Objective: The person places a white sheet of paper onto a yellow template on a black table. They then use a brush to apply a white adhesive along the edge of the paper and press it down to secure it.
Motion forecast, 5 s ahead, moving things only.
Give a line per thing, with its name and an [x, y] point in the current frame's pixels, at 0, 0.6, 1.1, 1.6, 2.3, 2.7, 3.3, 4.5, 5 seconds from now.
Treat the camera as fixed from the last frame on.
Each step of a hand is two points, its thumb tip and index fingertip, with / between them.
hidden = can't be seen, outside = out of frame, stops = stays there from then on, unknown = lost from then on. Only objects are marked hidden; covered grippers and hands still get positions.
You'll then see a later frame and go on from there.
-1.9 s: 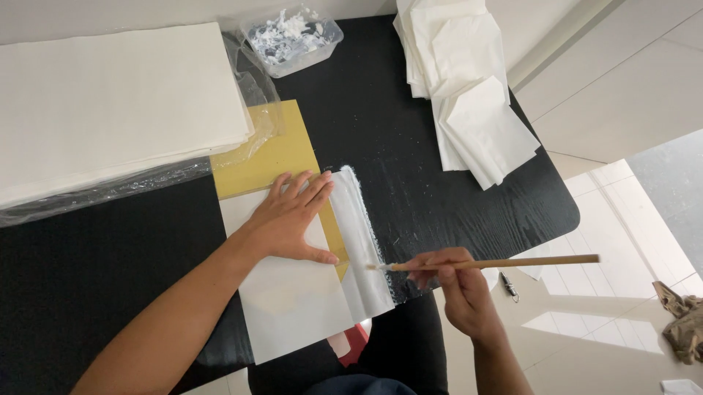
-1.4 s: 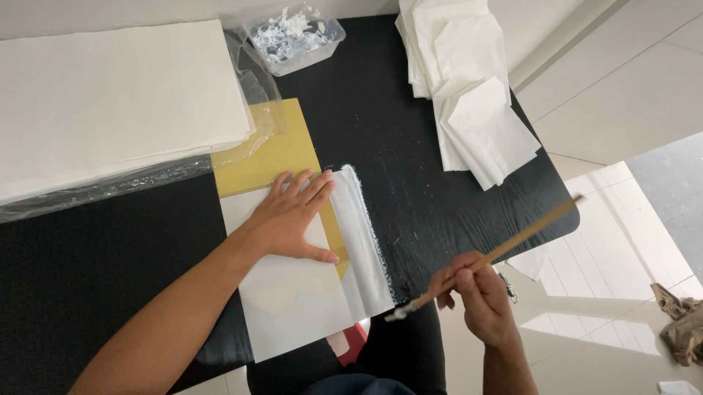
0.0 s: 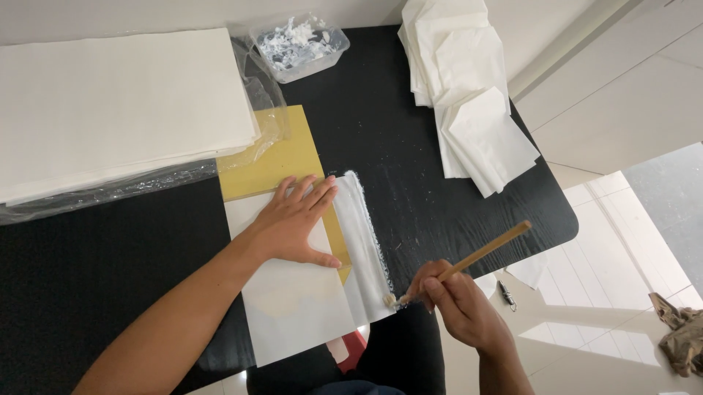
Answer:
wooden-handled glue brush: [459, 266] [470, 245] [456, 261] [439, 198] [413, 134] [427, 178] [418, 177] [435, 172] [433, 179]
right hand: [428, 279]/[418, 297] [434, 249]/[415, 249] [438, 274]/[425, 293] [415, 211]/[404, 221] [384, 140]/[374, 151] [396, 183]/[387, 193] [392, 178]/[381, 185] [410, 182]/[398, 193] [411, 191]/[400, 201]

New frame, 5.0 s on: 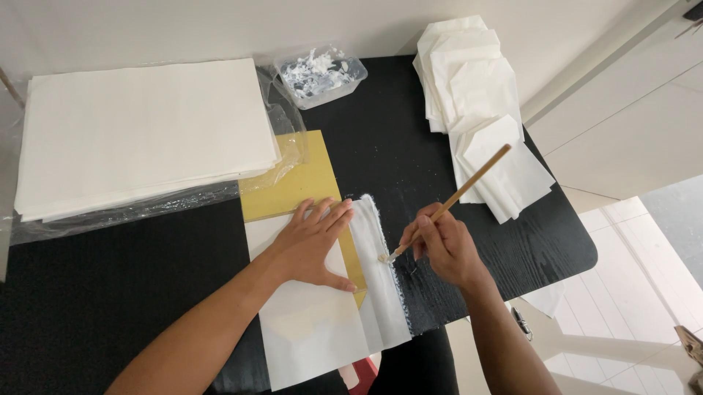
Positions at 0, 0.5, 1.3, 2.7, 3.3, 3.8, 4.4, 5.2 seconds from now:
wooden-handled glue brush: [447, 205] [449, 208] [478, 217] [470, 251] [499, 263] [478, 269] [454, 235] [439, 160]
right hand: [425, 217]/[414, 226] [423, 215]/[412, 226] [445, 220]/[430, 231] [438, 254]/[426, 263] [457, 264]/[444, 270] [452, 279]/[441, 302] [433, 252]/[419, 259] [412, 166]/[401, 173]

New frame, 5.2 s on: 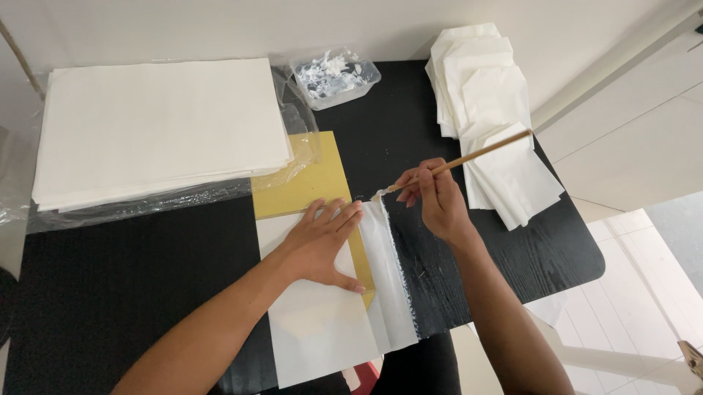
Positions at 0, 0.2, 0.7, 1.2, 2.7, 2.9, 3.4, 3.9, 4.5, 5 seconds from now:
wooden-handled glue brush: [451, 165] [464, 182] [460, 211] [448, 270] [458, 188] [450, 198] [444, 238] [457, 269] [449, 227] [440, 178]
right hand: [424, 170]/[413, 177] [435, 181]/[420, 188] [438, 222]/[426, 233] [436, 281]/[432, 299] [428, 185]/[416, 189] [420, 201]/[411, 206] [428, 254]/[417, 264] [442, 276]/[434, 291] [427, 238]/[417, 247] [417, 188]/[408, 195]

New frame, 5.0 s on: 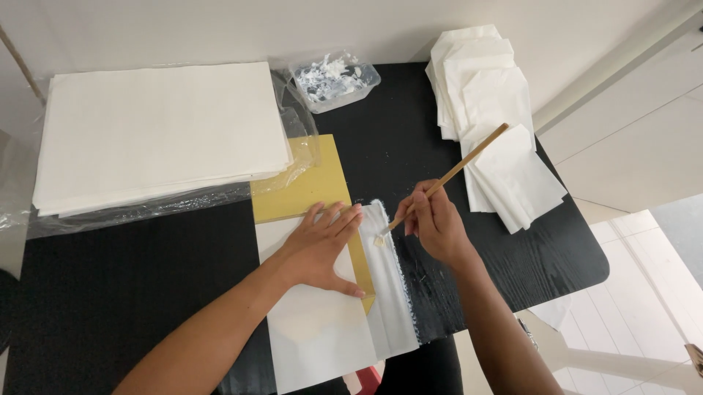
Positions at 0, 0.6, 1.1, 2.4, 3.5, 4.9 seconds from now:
wooden-handled glue brush: [442, 182] [460, 185] [457, 224] [487, 122] [361, 98] [361, 98]
left hand: [365, 299]/[363, 220] [366, 298]/[361, 219] [364, 297]/[363, 220] [365, 296]/[365, 217] [365, 298]/[360, 215] [346, 297]/[318, 217]
right hand: [418, 192]/[409, 199] [429, 182]/[416, 186] [436, 235]/[424, 245] [449, 117]/[450, 110] [370, 219]/[362, 196] [360, 226]/[355, 192]

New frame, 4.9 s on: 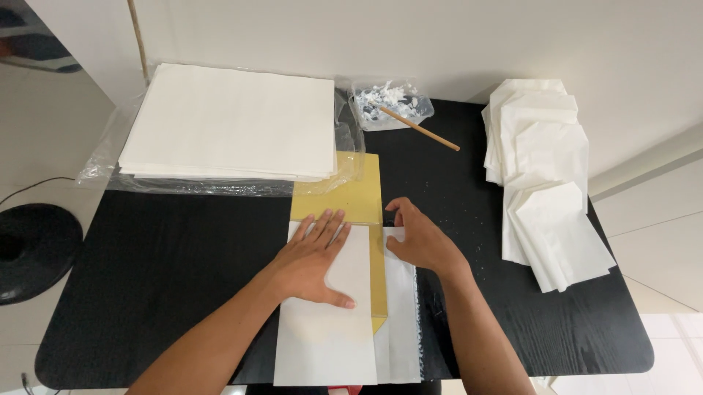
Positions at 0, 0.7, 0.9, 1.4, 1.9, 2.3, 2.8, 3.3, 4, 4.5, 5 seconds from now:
white paper sheet with folded flap: [349, 301] [350, 303] [350, 303] [344, 303] [337, 301] [335, 302] [335, 301] [335, 301] [332, 303] [337, 300] [339, 298]
left hand: [359, 310]/[349, 228] [358, 310]/[348, 232] [358, 328]/[348, 240] [357, 327]/[358, 239] [357, 328]/[359, 238] [358, 326]/[359, 237] [359, 325]/[359, 235] [357, 323]/[369, 240] [370, 297]/[369, 246] [373, 317]/[371, 246] [378, 325]/[390, 296]
right hand: [387, 245]/[389, 212] [395, 290]/[420, 230] [387, 296]/[413, 247] [413, 272]/[398, 258] [433, 280]/[403, 257] [415, 280]/[395, 257] [393, 279]/[377, 258] [375, 287]/[371, 258] [390, 338]/[372, 288] [373, 391]/[384, 341] [376, 384]/[372, 367]

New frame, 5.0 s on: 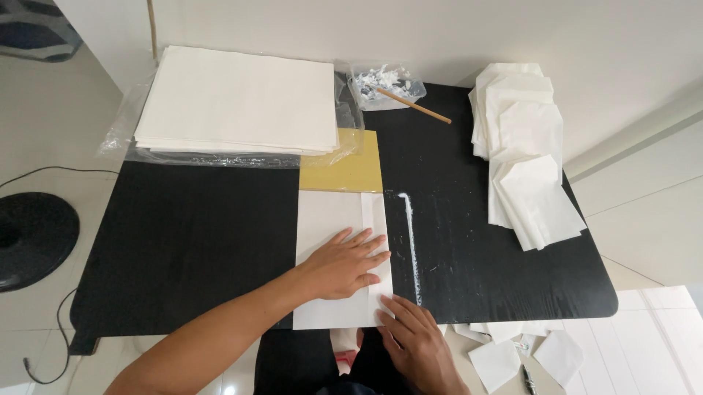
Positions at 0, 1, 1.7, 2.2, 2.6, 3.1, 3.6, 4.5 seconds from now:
left hand: [380, 280]/[389, 256] [381, 286]/[382, 244] [374, 303]/[375, 251] [358, 354]/[348, 293] [335, 337]/[344, 301] [345, 344]/[343, 297] [342, 340]/[342, 297] [311, 328]/[310, 276]
right hand: [381, 329]/[377, 315] [380, 337]/[378, 330] [390, 306]/[386, 277] [363, 338]/[360, 296] [380, 333]/[365, 312] [364, 305]/[359, 264] [361, 237]/[359, 205] [376, 322]/[364, 291]

